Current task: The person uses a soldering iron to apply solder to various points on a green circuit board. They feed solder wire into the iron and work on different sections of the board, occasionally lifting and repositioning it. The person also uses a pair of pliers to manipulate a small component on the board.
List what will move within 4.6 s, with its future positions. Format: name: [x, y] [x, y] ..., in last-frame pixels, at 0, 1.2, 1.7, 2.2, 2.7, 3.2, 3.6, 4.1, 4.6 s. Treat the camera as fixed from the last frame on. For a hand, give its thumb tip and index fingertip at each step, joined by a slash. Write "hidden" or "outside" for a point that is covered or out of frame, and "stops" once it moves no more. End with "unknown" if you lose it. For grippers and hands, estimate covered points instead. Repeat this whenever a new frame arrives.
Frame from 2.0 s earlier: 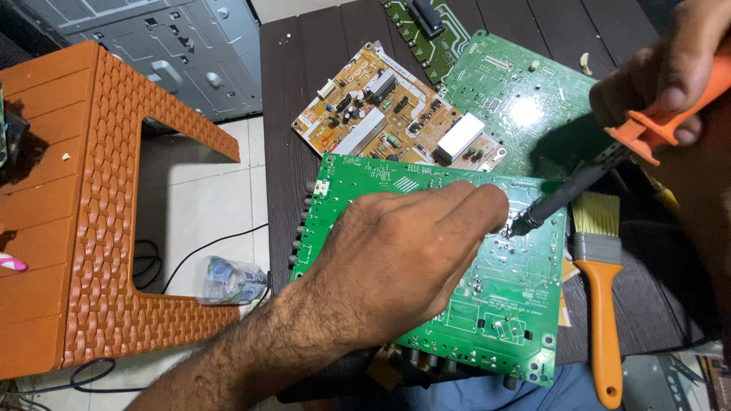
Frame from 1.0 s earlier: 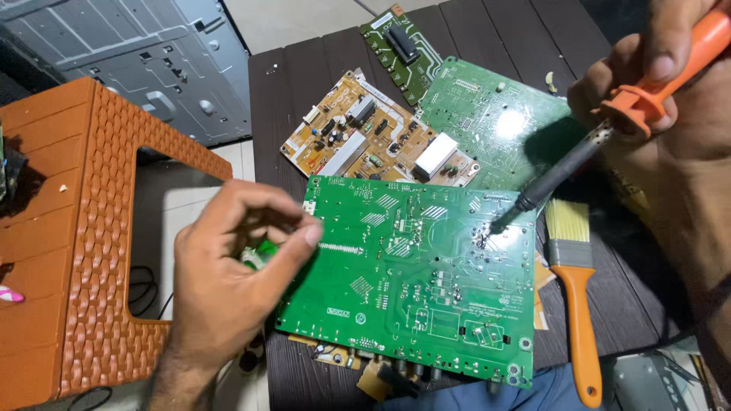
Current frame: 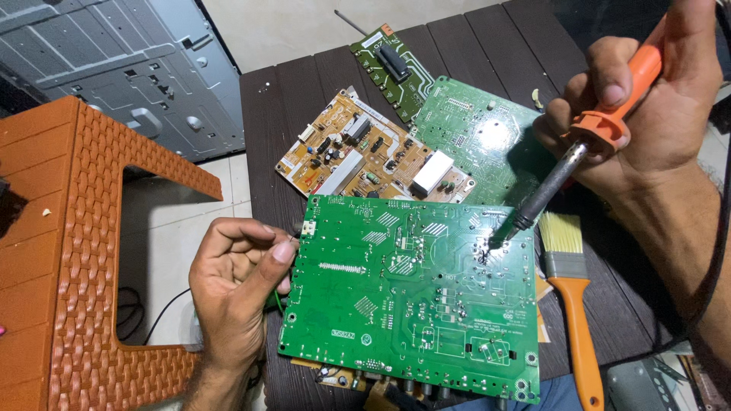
orange-handled soldering iron: [598, 129] [599, 118] [597, 121] [577, 137] [538, 163] [545, 155] [591, 124] [603, 112] [598, 94]
bright green circuit board with sockets: [411, 293] [413, 293] [415, 297] [407, 295] [407, 295] [407, 295] [413, 293] [410, 294] [413, 333]
green solder wire spool: [276, 301] [276, 298] [273, 304] [248, 280] [275, 274] [303, 267] [262, 252] [263, 292] [250, 339]
left hand: [289, 246]/[267, 240] [289, 245]/[270, 238] [287, 248]/[270, 242] [280, 237]/[273, 225] [367, 267]/[378, 259] [337, 244]/[342, 237] [288, 220]/[290, 216] [301, 227]/[293, 205] [304, 273]/[326, 254]
right hand: outside/[635, 80] outside/[616, 92] outside/[618, 95] [650, 24]/[601, 112] [585, 119]/[558, 129] [588, 109]/[563, 118] [598, 134]/[616, 96] [589, 101]/[613, 71] [615, 109]/[618, 66]

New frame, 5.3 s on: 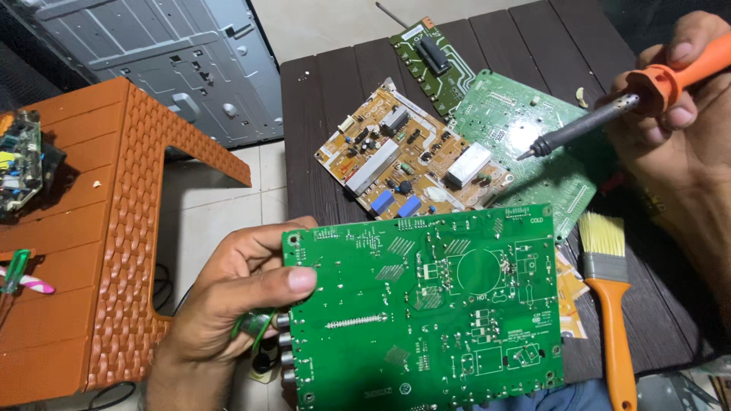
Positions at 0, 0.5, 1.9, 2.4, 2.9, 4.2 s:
bright green circuit board with sockets: [425, 316] [437, 328] [424, 228] [411, 217] [402, 209] [400, 201]
green solder wire spool: [254, 328] [270, 323] [253, 296] [248, 295] [253, 289] [252, 288]
left hand: [306, 283]/[323, 240] [315, 285]/[337, 276] [259, 236]/[283, 204] [251, 231]/[277, 196] [255, 227]/[276, 198] [252, 225]/[273, 195]
right hand: [689, 52]/[685, 57] [684, 55]/[686, 60] outside/[689, 62] outside/[685, 66] outside/[684, 67] [690, 70]/[679, 63]

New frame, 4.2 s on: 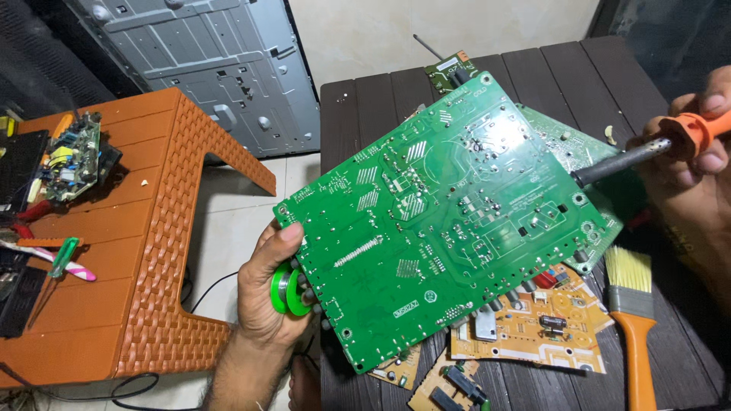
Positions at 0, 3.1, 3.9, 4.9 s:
bright green circuit board with sockets: [437, 220] [298, 53] [364, 75] [381, 93]
green solder wire spool: [291, 291] [221, 140] [286, 119] [291, 164]
left hand: [298, 232]/[317, 206] [207, 63]/[209, 80] [299, 73]/[300, 79] [309, 101]/[305, 128]
right hand: [726, 120]/[716, 112] [674, 118]/[678, 132] outside/[716, 110] [716, 126]/[718, 111]

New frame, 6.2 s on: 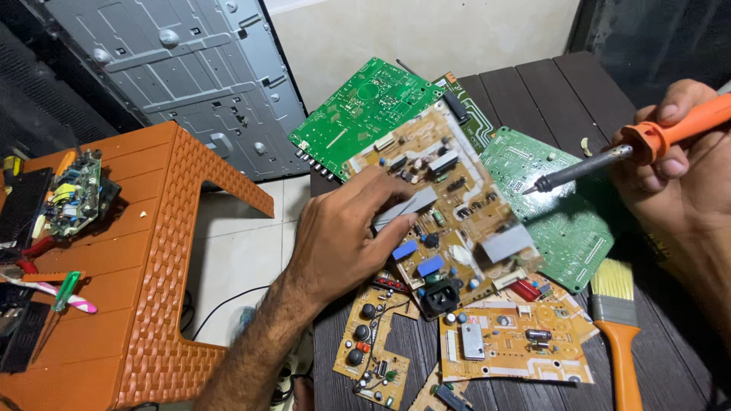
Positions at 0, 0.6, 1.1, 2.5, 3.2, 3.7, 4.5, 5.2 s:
orange-handled soldering iron: [645, 143] [675, 102] [656, 94] [573, 130] [584, 124] [578, 126] [624, 98] [604, 121]
green solder wire spool: hidden [337, 239] [339, 254] [348, 281] [315, 294] [287, 304] [319, 268] [344, 239]
tan power supply board with green underside: [445, 209] [338, 137] [382, 187] [420, 241] [393, 248] [388, 244] [474, 263] [488, 255]
left hand: [414, 213]/[409, 195] [291, 271]/[349, 122] [329, 235]/[365, 157] [368, 262]/[342, 272] [331, 257]/[319, 256] [330, 270]/[322, 211] [392, 266]/[395, 219] [375, 214]/[379, 172]
right hand: [680, 110]/[675, 121] [719, 97]/[701, 121] [704, 91]/[685, 99] [611, 101]/[597, 112] [626, 95]/[610, 106] [619, 98]/[608, 106] [659, 75]/[652, 79] outside/[636, 101]

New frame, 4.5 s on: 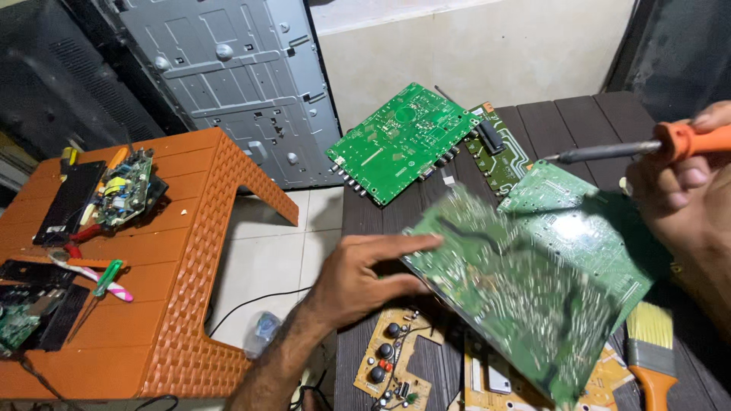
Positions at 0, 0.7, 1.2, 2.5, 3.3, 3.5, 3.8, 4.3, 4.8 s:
orange-handled soldering iron: [674, 144] [656, 167] [655, 192] [676, 216] [672, 219] [672, 219] [670, 219] [675, 220] [677, 220]
green solder wire spool: [350, 283] [376, 257] stops
tan power supply board with green underside: [512, 295] [527, 290] [544, 298] [536, 299] stops
left hand: [426, 288]/[433, 243] [418, 237]/[420, 196] [518, 257]/[515, 235] [498, 243]/[492, 248] stops
right hand: [713, 125]/[706, 128] outside/[691, 150] outside/[677, 171] outside/[706, 189] outside/[707, 194] outside/[705, 196] outside/[703, 195] outside/[705, 196] outside/[708, 197]

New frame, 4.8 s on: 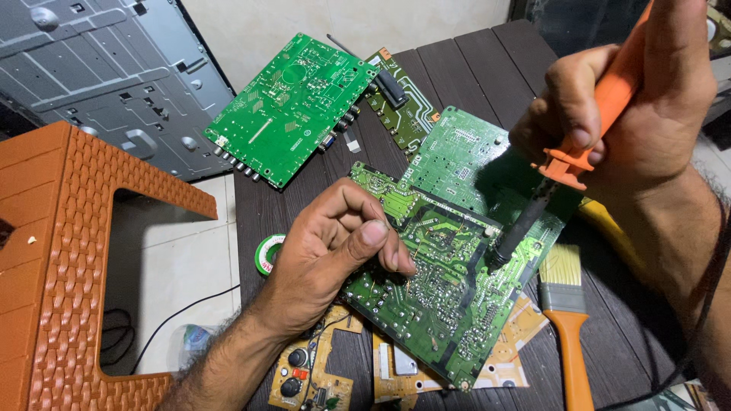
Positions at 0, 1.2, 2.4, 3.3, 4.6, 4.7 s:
right hand: outside/[594, 133] outside/[598, 138] [694, 7]/[593, 137] [704, 2]/[601, 141] outside/[603, 130] outside/[604, 131]

